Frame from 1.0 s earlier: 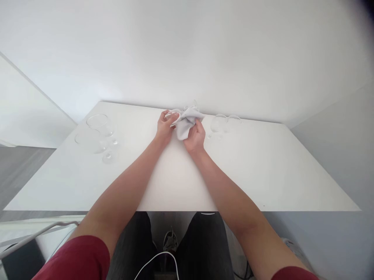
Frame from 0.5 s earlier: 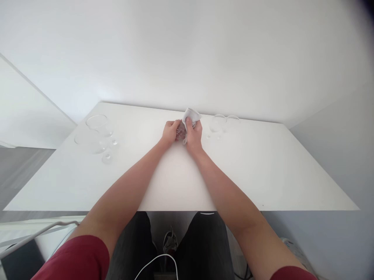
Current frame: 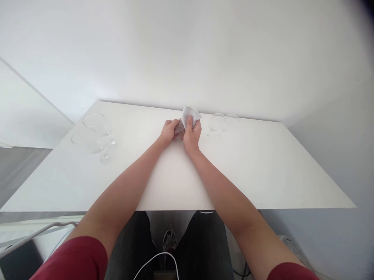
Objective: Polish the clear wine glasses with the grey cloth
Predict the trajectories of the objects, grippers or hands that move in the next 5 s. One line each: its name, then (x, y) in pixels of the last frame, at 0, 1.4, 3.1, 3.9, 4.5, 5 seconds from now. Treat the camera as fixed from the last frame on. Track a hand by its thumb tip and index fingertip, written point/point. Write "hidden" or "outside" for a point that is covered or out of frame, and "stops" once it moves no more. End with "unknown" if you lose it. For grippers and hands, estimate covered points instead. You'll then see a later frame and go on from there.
grey cloth: (190, 116) hidden (177, 150) (178, 169) (178, 171) (181, 166)
clear wine glass: (182, 125) (173, 119) hidden (198, 128) (216, 134) (223, 135)
left hand: (182, 120)/(179, 128) (178, 113)/(172, 114) unknown

